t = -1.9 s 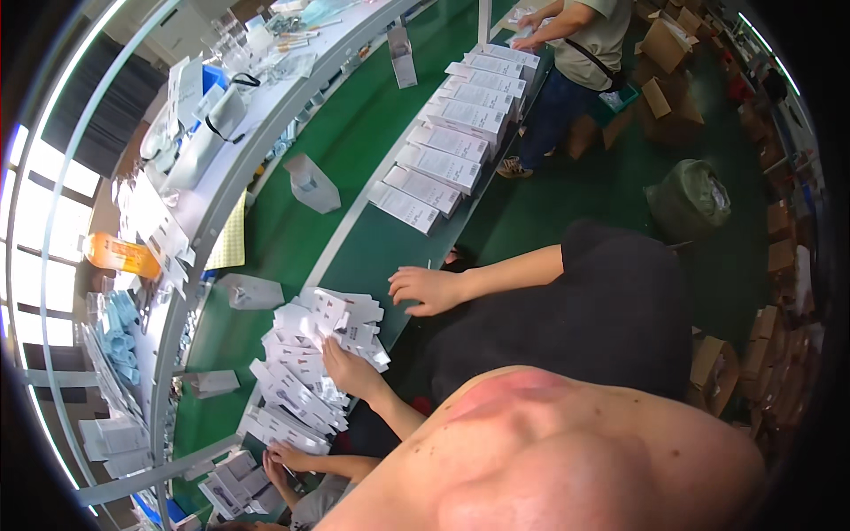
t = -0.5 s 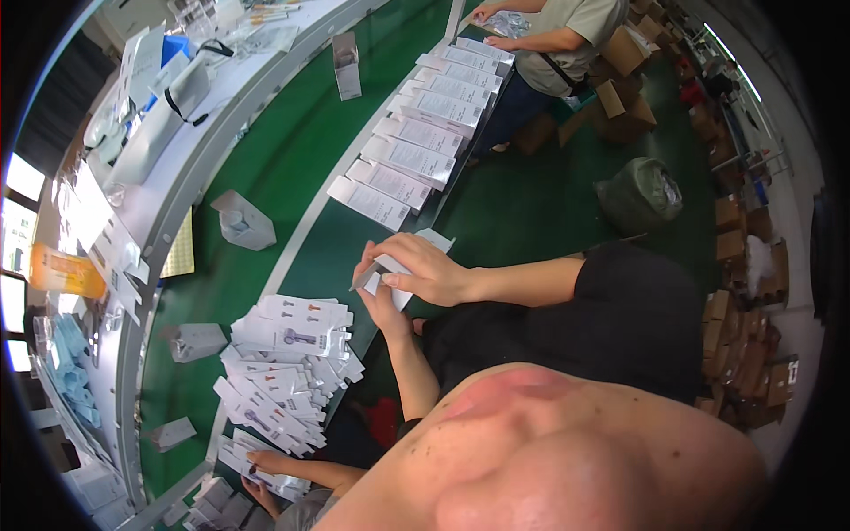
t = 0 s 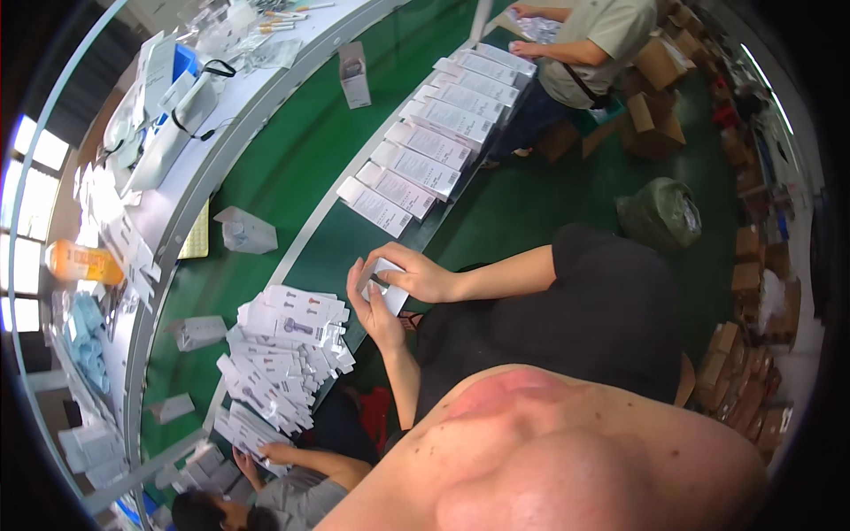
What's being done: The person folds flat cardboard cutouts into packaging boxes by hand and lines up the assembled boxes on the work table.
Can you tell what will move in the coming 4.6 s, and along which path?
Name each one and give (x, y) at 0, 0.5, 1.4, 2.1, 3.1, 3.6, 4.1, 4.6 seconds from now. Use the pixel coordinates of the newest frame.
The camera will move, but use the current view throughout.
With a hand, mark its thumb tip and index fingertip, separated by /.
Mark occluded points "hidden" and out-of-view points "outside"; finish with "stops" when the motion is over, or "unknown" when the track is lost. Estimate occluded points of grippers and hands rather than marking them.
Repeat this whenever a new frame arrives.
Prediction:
white cardboard packaging box: (386, 284) (376, 311) (378, 192) (392, 192) stops
white cardboard packaging box: hidden (307, 308) (307, 308) (307, 308) (313, 314) (329, 293) (331, 294) (349, 294)
left hand: (373, 285)/(363, 265) (390, 325)/(374, 315) (345, 305)/(311, 300) (343, 317)/(327, 296) (311, 332)/(302, 321) (315, 311)/(305, 298) (321, 324)/(308, 297) (353, 335)/(336, 307)
right hand: (383, 276)/(368, 265) (382, 306)/(356, 310) (399, 223)/(393, 202) (363, 297)/(357, 292) (337, 300)/(323, 272) (358, 330)/(308, 290) unknown

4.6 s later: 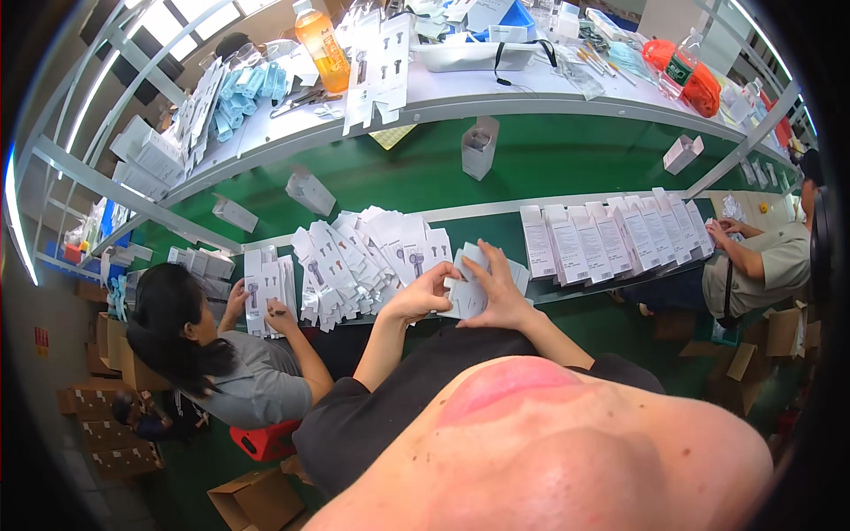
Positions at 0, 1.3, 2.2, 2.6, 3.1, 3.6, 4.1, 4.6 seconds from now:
white cardboard packaging box: (478, 281) (475, 265) (492, 259) (485, 258) (484, 269) (484, 254) (535, 243) (538, 237)
white cardboard packaging box: (422, 252) (422, 252) (422, 252) (422, 252) (422, 252) (428, 277) (431, 290) (469, 288)
left hand: (448, 310)/(459, 280) (459, 260)/(434, 216) (479, 271)/(486, 237) (492, 286)/(475, 233) (488, 307)/(466, 253) (463, 277)/(450, 249) (425, 331)/(433, 299) (429, 318)/(433, 302)
right hand: (464, 324)/(463, 265) (476, 253)/(479, 218) (501, 259)/(483, 230) (499, 266)/(485, 234) (493, 272)/(479, 250) (481, 296)/(488, 259) (515, 290)/(526, 271) (455, 323)/(452, 265)

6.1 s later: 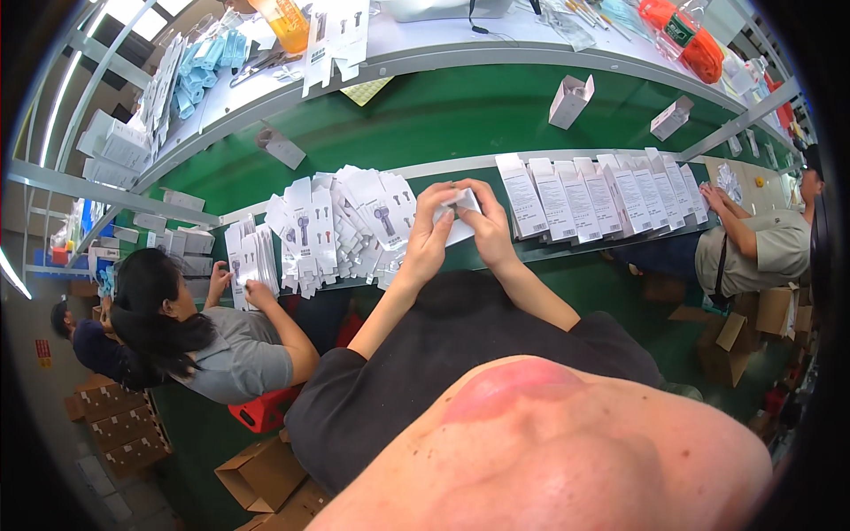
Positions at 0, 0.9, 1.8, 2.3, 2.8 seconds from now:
white cardboard packaging box: (456, 216) (471, 248) (522, 202) stops
left hand: (450, 221)/(456, 194) (468, 260)/(467, 227) (411, 263)/(405, 226) stops
right hand: (465, 211)/(454, 187) (472, 266)/(479, 226) (732, 382)/(726, 300) unknown

